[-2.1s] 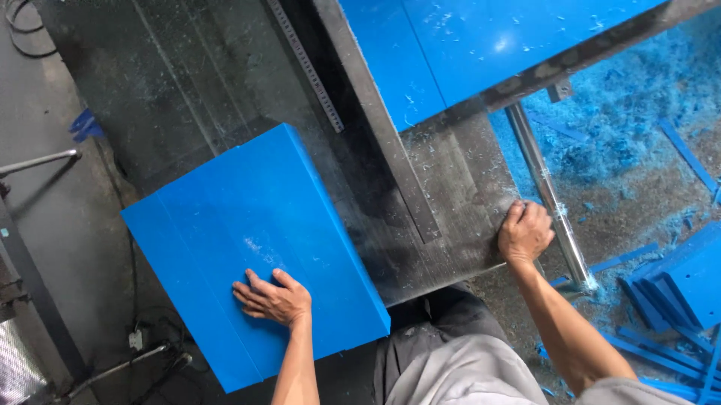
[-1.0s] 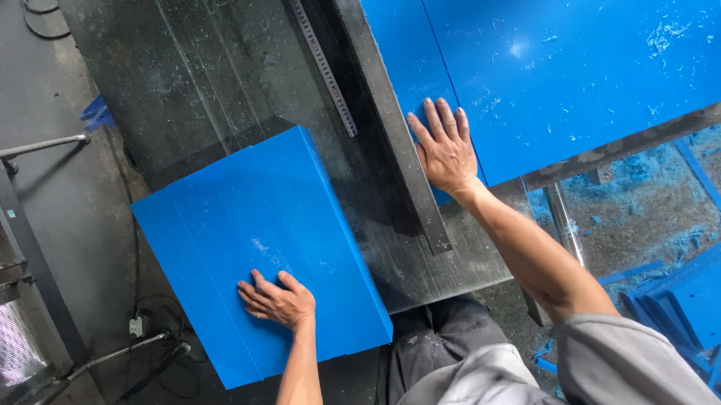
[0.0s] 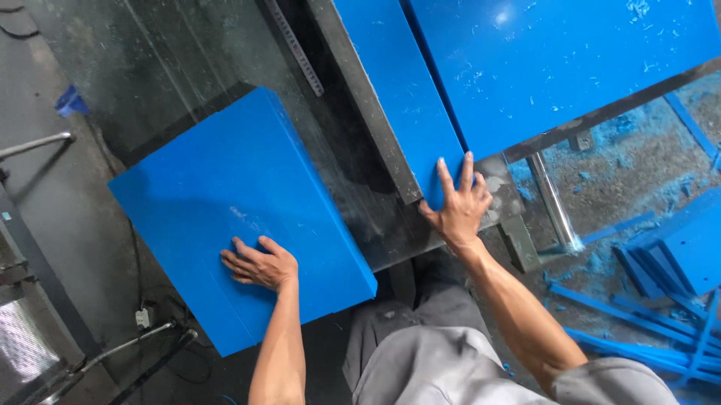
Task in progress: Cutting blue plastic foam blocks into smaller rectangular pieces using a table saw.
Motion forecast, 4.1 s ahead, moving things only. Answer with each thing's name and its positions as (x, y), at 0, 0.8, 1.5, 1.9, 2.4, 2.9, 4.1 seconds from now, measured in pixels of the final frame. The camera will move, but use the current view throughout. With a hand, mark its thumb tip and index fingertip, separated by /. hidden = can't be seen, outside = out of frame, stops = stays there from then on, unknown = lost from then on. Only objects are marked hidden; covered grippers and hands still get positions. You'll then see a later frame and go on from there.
blue plastic strip: (408, 96) (502, 293) (181, 277) (146, 260) (124, 277) (116, 288) (101, 310)
left hand: (263, 237)/(232, 238) (261, 240)/(231, 238) (174, 262)/(187, 242) (182, 253)/(191, 235) (178, 255)/(171, 235) (179, 260)/(181, 239) (200, 273)/(214, 258)
right hand: (422, 203)/(447, 160) (519, 349)/(529, 312) (227, 300)/(228, 260) (219, 298)/(210, 261) (221, 305)/(211, 267) (220, 303)/(216, 264) (222, 288)/(217, 248)

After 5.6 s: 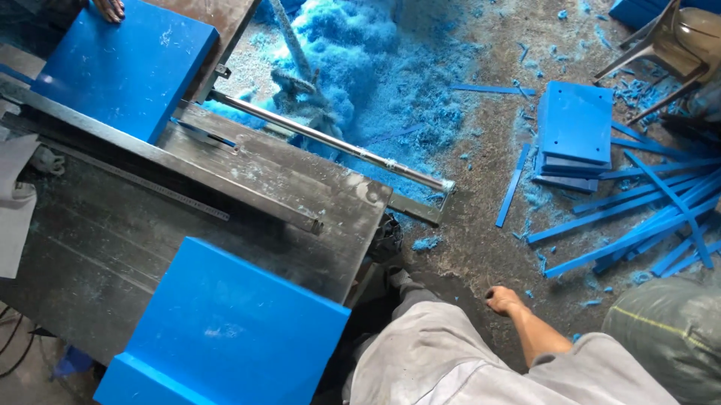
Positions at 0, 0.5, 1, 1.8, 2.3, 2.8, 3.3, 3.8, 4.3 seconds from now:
right hand: (483, 301)/(483, 295) (418, 240)/(416, 233) (457, 280)/(457, 277) (450, 240)/(448, 239) (430, 196)/(434, 200) (390, 182)/(399, 183) (375, 187)/(379, 187) (366, 186)/(370, 186) (364, 189)/(368, 186)

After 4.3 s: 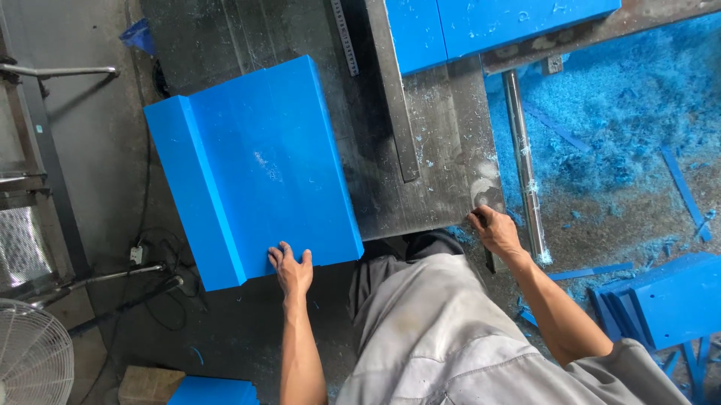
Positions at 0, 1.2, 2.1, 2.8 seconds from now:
blue plastic strip: (417, 34) (413, 15) (434, 112) (442, 311)
left hand: (307, 251)/(280, 242) (310, 255)/(280, 246) (306, 246)/(279, 237) (202, 218)/(178, 216)
right hand: (468, 216)/(475, 214) (419, 90)/(420, 62) (418, 194)/(444, 159) (459, 363)/(507, 313)

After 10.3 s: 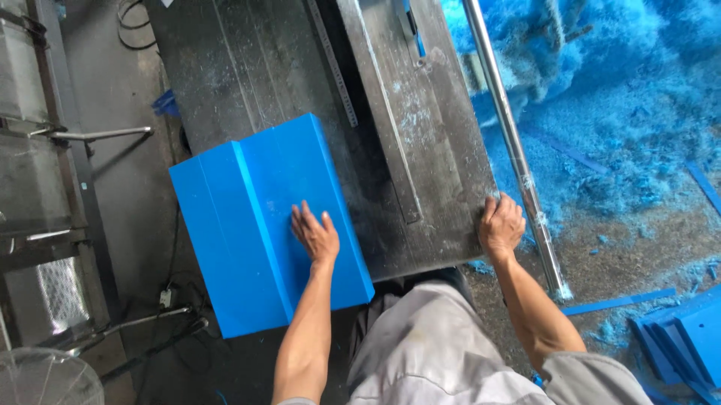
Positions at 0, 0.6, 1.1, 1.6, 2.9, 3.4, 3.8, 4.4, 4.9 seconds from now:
blue plastic strip: hidden outside outside outside outside outside (373, 1) (364, 6) (379, 48)
left hand: (325, 213)/(302, 201) (318, 220)/(300, 207) (317, 220)/(299, 207) (318, 220)/(300, 208) (317, 218)/(300, 205) (317, 217)/(300, 205) (317, 218)/(299, 204) (311, 215)/(294, 204) (311, 215)/(294, 204)
right hand: (490, 196)/(502, 190) (488, 196)/(503, 194) (490, 197)/(502, 195) (489, 196)/(501, 194) (491, 194)/(502, 192) (491, 191)/(502, 181) (404, 86)/(403, 67) (395, 102)/(391, 77) (405, 132)/(403, 106)

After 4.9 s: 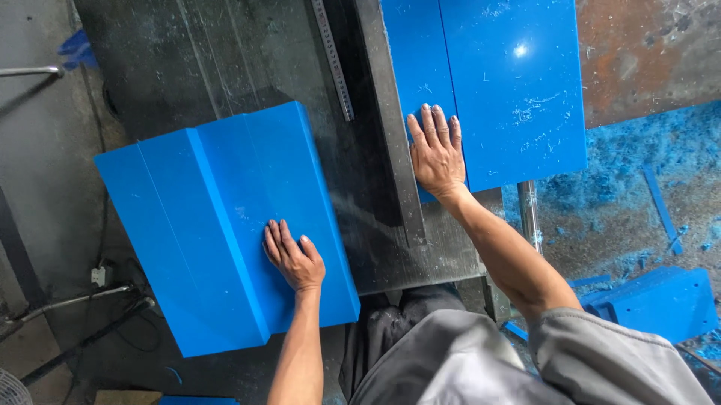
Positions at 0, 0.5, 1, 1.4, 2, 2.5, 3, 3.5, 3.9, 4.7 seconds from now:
blue plastic strip: (421, 84) (434, 173) (438, 269) (402, 358) (228, 243) (238, 240) (255, 242) stops
left hand: (302, 236)/(282, 222) (298, 234)/(277, 220) (291, 231)/(275, 218) (191, 245)/(148, 240) (200, 236)/(185, 235) (203, 243)/(182, 240) (259, 256)/(222, 241) (329, 246)/(309, 227) stops
right hand: (413, 146)/(413, 117) (424, 245)/(427, 217) (429, 289)/(468, 251) (420, 380)/(465, 338) (273, 259)/(278, 226) (293, 271)/(291, 244) (470, 279)/(481, 270) (486, 234)/(509, 219) (474, 233)/(505, 213) (475, 235)/(504, 216)

